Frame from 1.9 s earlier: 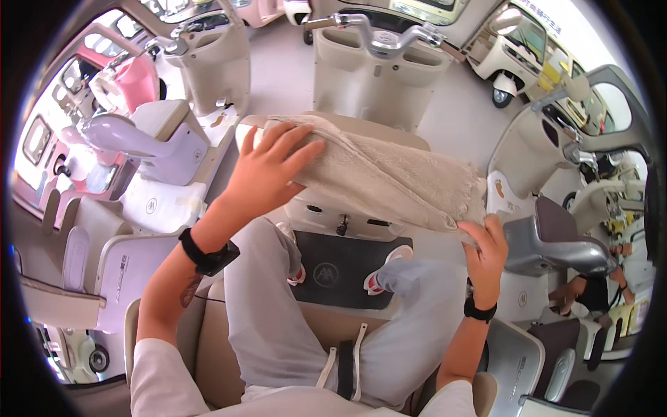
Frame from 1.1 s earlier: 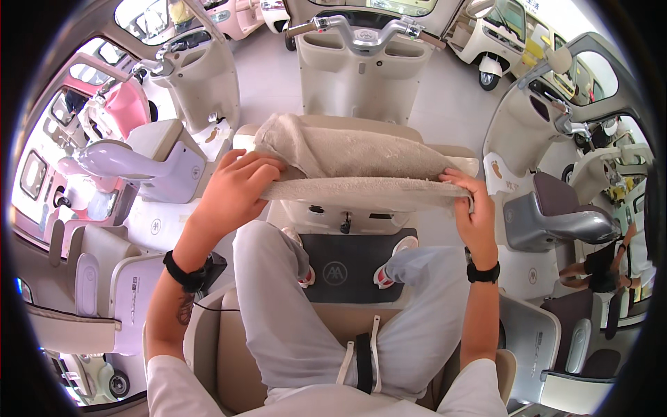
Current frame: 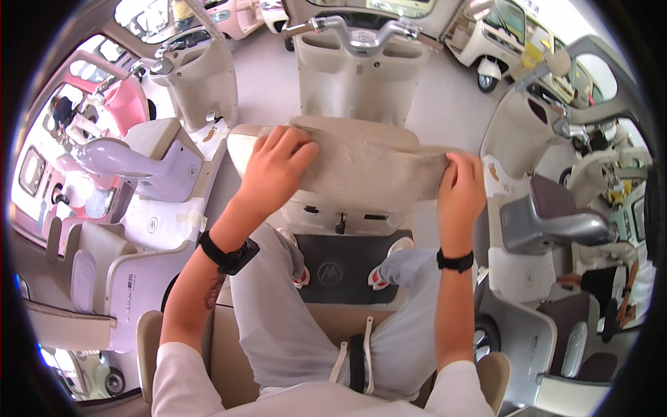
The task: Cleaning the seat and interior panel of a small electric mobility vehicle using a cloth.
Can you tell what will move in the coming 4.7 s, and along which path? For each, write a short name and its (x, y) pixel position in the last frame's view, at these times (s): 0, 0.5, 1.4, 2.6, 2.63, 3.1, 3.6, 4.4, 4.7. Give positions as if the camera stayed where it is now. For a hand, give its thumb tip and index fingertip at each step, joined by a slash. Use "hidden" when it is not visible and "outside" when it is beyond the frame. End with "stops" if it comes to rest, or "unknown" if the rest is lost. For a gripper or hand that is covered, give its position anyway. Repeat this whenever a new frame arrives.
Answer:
beige cleaning cloth: (370, 172) (305, 160) (379, 148) (437, 211) (435, 210) (418, 194) (394, 212) (390, 225) (377, 229)
left hand: (292, 149)/(303, 136) (286, 141)/(286, 128) (463, 166)/(449, 155) (419, 235)/(435, 229) (415, 233)/(432, 227) (404, 225)/(409, 197) (368, 230)/(366, 214) (372, 249)/(372, 237) (380, 249)/(385, 236)
right hand: (448, 167)/(450, 157) (326, 147)/(339, 125) (456, 182)/(453, 171) (469, 181)/(486, 167) (468, 178)/(485, 165) (434, 165)/(437, 140) (395, 142)/(398, 139) (380, 160)/(389, 128) (349, 167)/(335, 119)

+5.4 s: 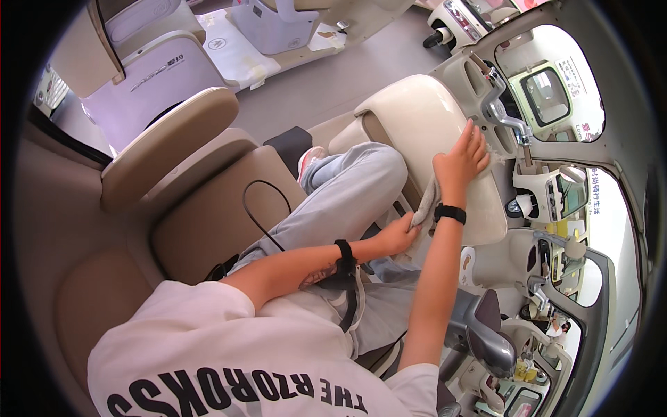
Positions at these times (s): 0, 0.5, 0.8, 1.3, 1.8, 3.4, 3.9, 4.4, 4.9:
beige cleaning cloth: (425, 203) (468, 186) (483, 170) (473, 169) (475, 200) (475, 215) (477, 200) (452, 183) (487, 180)
left hand: (422, 227)/(417, 223) (447, 173)/(443, 158) (471, 144)/(475, 129) (457, 138)/(467, 123) (461, 164)/(464, 155) (482, 191)/(482, 181) (484, 179)/(484, 169) (486, 170)/(483, 158) (488, 168)/(483, 156)
right hand: (452, 150)/(474, 121) (505, 186)/(503, 177) (500, 173)/(498, 171) (501, 190)/(502, 186) (497, 222)/(508, 223) (485, 225)/(492, 212) (484, 214)/(499, 205) (459, 195)/(451, 178) (496, 192)/(503, 195)

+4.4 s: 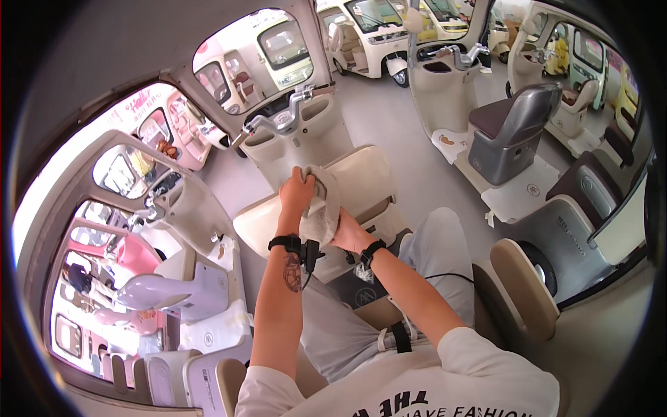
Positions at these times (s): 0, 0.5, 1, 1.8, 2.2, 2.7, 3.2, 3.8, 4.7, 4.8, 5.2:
beige cleaning cloth: (323, 205) (319, 170) (320, 168) (320, 156) (345, 173) (253, 223) (245, 226) (252, 216) (242, 238) (240, 242) (269, 210)
left hand: (310, 172)/(302, 171) (309, 169)/(301, 170) (310, 169)/(304, 169) (318, 169)/(311, 170) (320, 178)/(312, 178) (250, 229)/(245, 226) (245, 227)/(242, 224) (238, 220)/(237, 218) (252, 234)/(257, 229) (251, 233)/(254, 227) (264, 206)/(254, 202)
right hand: (332, 199)/(320, 204) (329, 162)/(332, 153) (338, 148)/(341, 142) (331, 154)/(333, 150) (357, 156)/(358, 149) (257, 213)/(259, 203) (251, 220)/(248, 206) (255, 210)/(264, 200) (240, 232)/(241, 220) (239, 232)/(239, 223) (277, 205)/(279, 200)

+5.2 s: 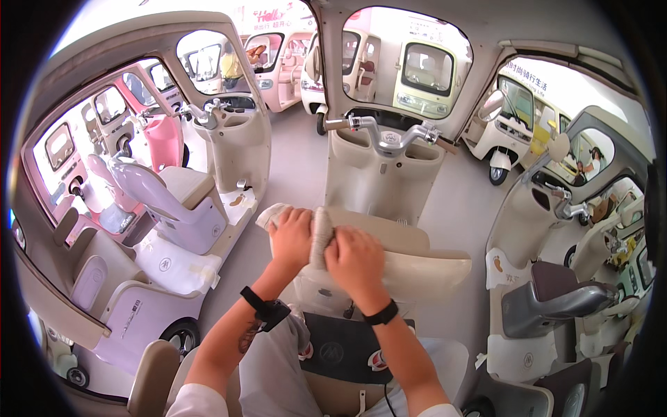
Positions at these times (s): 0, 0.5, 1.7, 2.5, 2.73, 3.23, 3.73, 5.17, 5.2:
beige cleaning cloth: (320, 235) (424, 264) (463, 274) (465, 273) (467, 273) (460, 267) (431, 288) (392, 241) (397, 243)
left hand: (318, 224)/(309, 211) (413, 248)/(402, 248) (460, 258)/(447, 255) (462, 253)/(450, 253) (463, 257)/(452, 255) (460, 262)/(456, 255) (426, 313)/(434, 301) (384, 205)/(376, 206) (386, 208)/(377, 205)
right hand: (335, 242)/(340, 237) (434, 264)/(435, 251) (455, 263)/(453, 256) (457, 257)/(458, 248) (464, 263)/(461, 253) (464, 274)/(461, 272) (443, 280)/(444, 271) (426, 227)/(421, 234) (428, 226)/(422, 232)

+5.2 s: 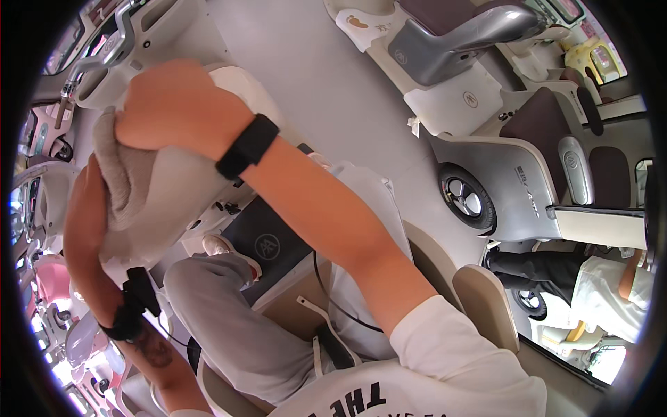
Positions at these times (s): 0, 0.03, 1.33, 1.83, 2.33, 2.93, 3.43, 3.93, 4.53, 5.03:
beige cleaning cloth: (125, 172) (131, 166) (265, 152) (256, 151) (261, 142) (265, 135) (270, 134) (268, 126) (260, 119) (220, 131)
left hand: (82, 161)/(94, 156) (85, 163)/(91, 159) (274, 194)/(261, 172) (274, 198)/(263, 188) (279, 193)/(267, 176) (282, 200)/(273, 187) (298, 215)/(289, 199) (293, 213)/(285, 198) (301, 213)/(297, 196) (297, 208)/(295, 203)
right hand: (118, 124)/(137, 125) (119, 120)/(136, 121) (270, 77)/(256, 73) (249, 81)/(229, 61) (250, 72)/(233, 57) (251, 59)/(233, 53) (240, 52)/(220, 55) (228, 45)/(208, 57) (208, 54)/(189, 65) (177, 80)/(169, 81)

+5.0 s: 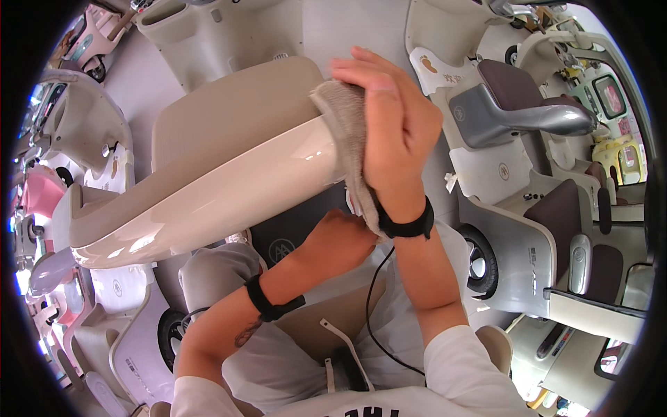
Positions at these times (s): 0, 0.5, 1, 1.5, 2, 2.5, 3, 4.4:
beige cleaning cloth: (349, 141) (389, 157) (357, 156) (394, 183) (400, 178) (386, 187) (370, 198) hidden
left hand: (370, 237)/(369, 232) (364, 245)/(367, 231) (371, 242)/(370, 237) (371, 245)/(368, 235) (383, 241)/(383, 230) (404, 242)/(413, 210) (346, 257)/(351, 244) (349, 256)/(362, 232)
right hand: (380, 79)/(348, 66) (432, 83)/(390, 70) (352, 97)/(338, 82) (393, 57)/(358, 64) (348, 64)/(330, 66) (253, 159)/(234, 128) (353, 76)/(333, 60) (283, 109)/(272, 88)

